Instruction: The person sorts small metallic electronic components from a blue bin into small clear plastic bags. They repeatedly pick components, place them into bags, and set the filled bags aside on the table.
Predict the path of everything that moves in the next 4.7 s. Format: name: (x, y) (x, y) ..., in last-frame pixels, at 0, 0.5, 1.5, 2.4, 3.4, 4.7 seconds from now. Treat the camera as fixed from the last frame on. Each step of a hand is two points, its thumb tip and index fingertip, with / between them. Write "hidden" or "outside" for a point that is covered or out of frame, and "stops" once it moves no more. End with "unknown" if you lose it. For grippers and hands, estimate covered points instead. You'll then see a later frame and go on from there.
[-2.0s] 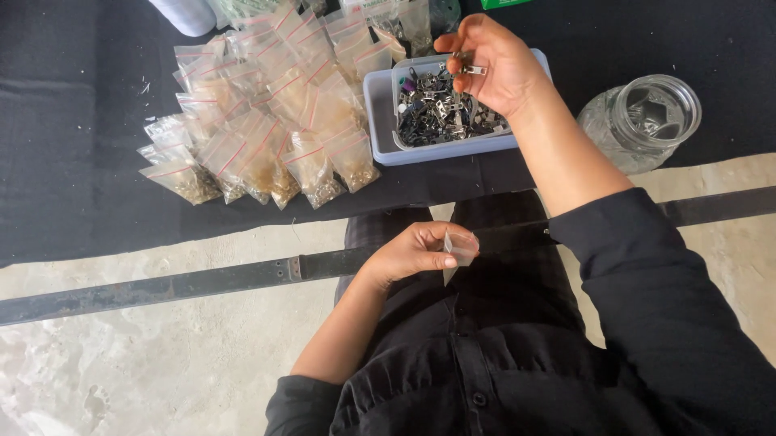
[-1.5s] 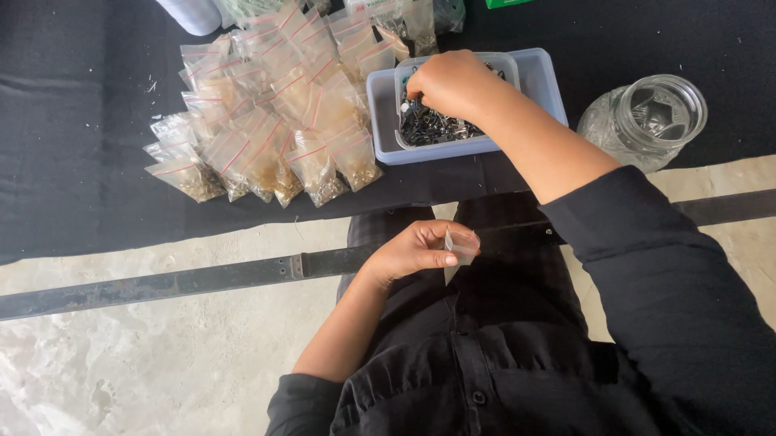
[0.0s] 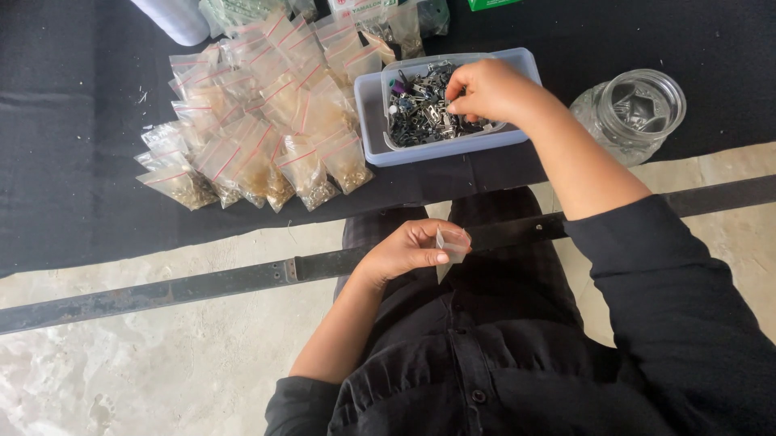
handful of small metal components: hidden (496, 73) hidden (502, 82) hidden (477, 94)
right hand: (452, 109)/(450, 104) (484, 45)/(484, 51) (485, 97)/(478, 93) (484, 60)/(490, 66) (469, 93)/(465, 101) (458, 76)/(457, 80)

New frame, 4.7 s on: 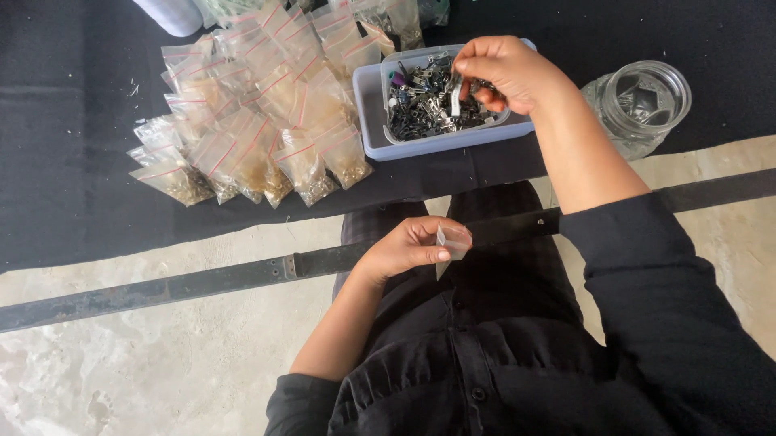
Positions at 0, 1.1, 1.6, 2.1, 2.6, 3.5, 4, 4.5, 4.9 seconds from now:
handful of small metal components: (478, 87) hidden hidden (494, 68) (501, 66) (514, 62) (508, 69) (501, 77) (495, 83)
right hand: (458, 68)/(457, 72) (435, 97)/(428, 102) (433, 100)/(428, 107) (483, 37)/(484, 44) (486, 83)/(478, 87) (514, 31)/(507, 40) (475, 115)/(473, 120) (462, 98)/(460, 106) (478, 60)/(471, 70)

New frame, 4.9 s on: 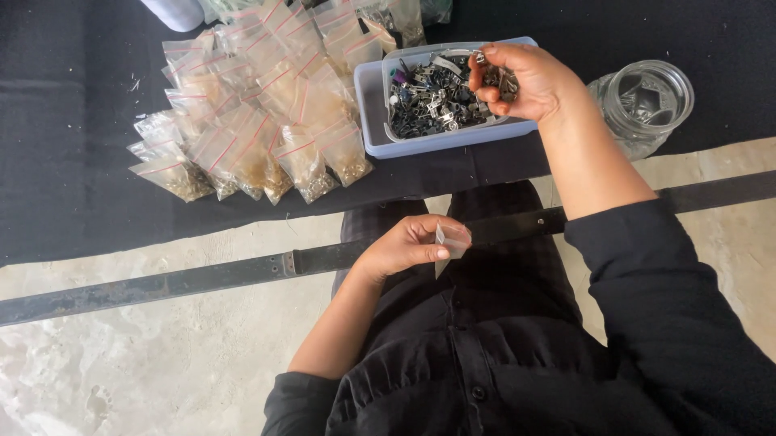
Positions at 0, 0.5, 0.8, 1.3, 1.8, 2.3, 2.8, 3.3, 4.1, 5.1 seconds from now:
small clear zip bag: (449, 247) (449, 247) (449, 247) (449, 248) (449, 247) (449, 246) (450, 249) (448, 249) (450, 248) (408, 124)
left hand: (447, 254)/(466, 235) (447, 254)/(464, 235) (446, 252)/(464, 233) (447, 253)/(465, 235) (445, 253)/(465, 236) (445, 254)/(464, 234) (447, 255)/(465, 236) (446, 256)/(464, 236) (446, 254)/(465, 235) (413, 123)/(412, 91)
right hand: (481, 56)/(474, 67) (470, 97)/(465, 103) (466, 118)/(463, 118) (486, 38)/(482, 58) (425, 84)/(423, 91) (452, 84)/(445, 102) (416, 104)/(413, 94) (442, 87)/(443, 97) (462, 118)/(450, 113) (475, 51)/(466, 57)

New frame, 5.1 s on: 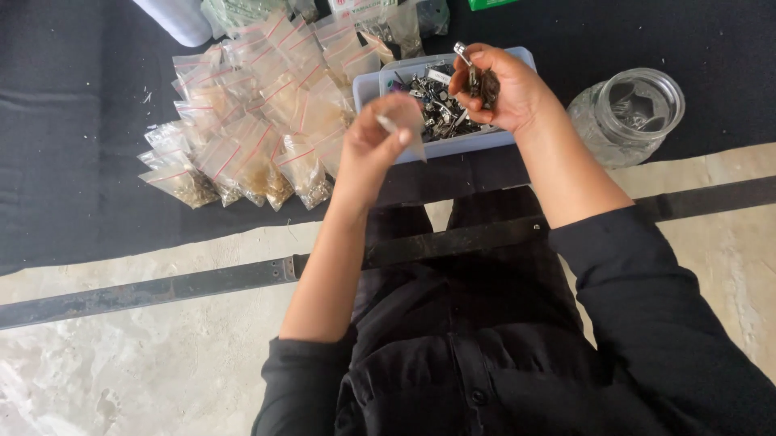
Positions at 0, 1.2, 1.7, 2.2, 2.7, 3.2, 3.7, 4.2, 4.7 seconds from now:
small clear zip bag: (404, 133) (439, 87) (431, 83) stops
handful of small metal components: (481, 85) (484, 48) (455, 48) (455, 49) (452, 56) (456, 39) (455, 51) (441, 56) (438, 65)
left hand: (408, 133)/(407, 102) (455, 101)/(438, 68) (448, 96)/(432, 66) stops
right hand: (471, 62)/(462, 68) (467, 33)/(469, 29) (430, 53)/(432, 53) (439, 60)/(436, 52) (452, 71)/(433, 65) (461, 41)/(447, 14) (458, 56)/(442, 48) (447, 62)/(434, 52) (442, 58)/(431, 54)

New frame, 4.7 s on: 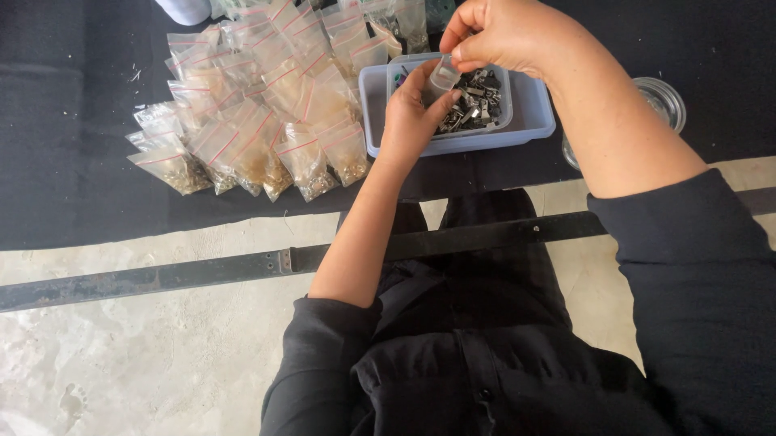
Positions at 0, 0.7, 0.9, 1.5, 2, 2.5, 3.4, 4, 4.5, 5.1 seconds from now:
small clear zip bag: (441, 80) (441, 82) (442, 82) (441, 81) (435, 83) (444, 116) (394, 62) (404, 74) (404, 77) (391, 71)
handful of small metal components: (451, 63) (446, 75) hidden hidden hidden (443, 128) (398, 76) (406, 86) hidden hidden
few small silver metal components: hidden hidden hidden hidden hidden hidden hidden hidden (489, 89) (422, 82)
left hand: (457, 93)/(444, 64) (457, 93)/(442, 65) (456, 93)/(441, 65) (456, 94)/(441, 68) (454, 93)/(448, 63) (462, 143)/(458, 126) (410, 81)/(416, 69) (419, 89)/(419, 78) (419, 93)/(416, 74) (408, 86)/(411, 71)
right hand: (456, 56)/(444, 51) (458, 64)/(443, 67) (450, 65)/(441, 64) (453, 59)/(441, 64) (461, 85)/(455, 89) (452, 105)/(462, 114) (450, 85)/(439, 87) (470, 93)/(463, 88) (496, 80)/(492, 73) (427, 84)/(433, 88)

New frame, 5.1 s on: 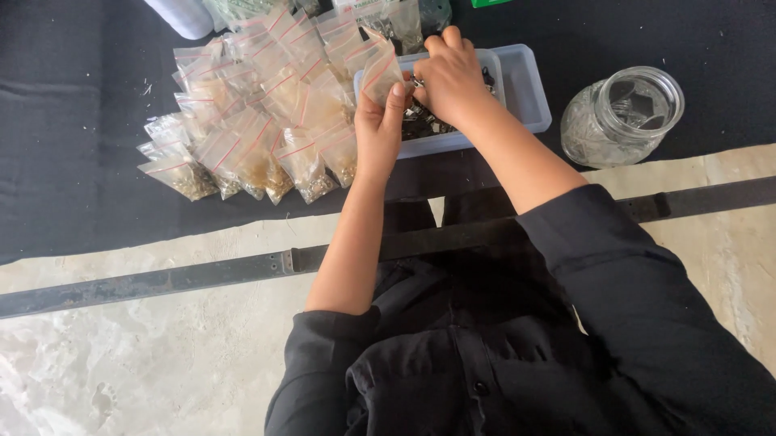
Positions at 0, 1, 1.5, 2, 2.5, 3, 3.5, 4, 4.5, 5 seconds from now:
small clear zip bag: (381, 74) (392, 71) (389, 71) (394, 72) stops
few small silver metal components: (417, 82) (438, 86) (449, 88) (488, 81) (489, 76) (489, 72) (484, 87) (479, 101) hidden hidden
right hand: (422, 84)/(429, 88) (430, 113)/(431, 113) (453, 86)/(446, 84) (484, 59)/(476, 57) (440, 104)/(450, 106) (498, 45)/(489, 52) (461, 112)/(455, 111) (469, 83)/(466, 91) (475, 74)/(468, 77) (466, 87)/(460, 91)

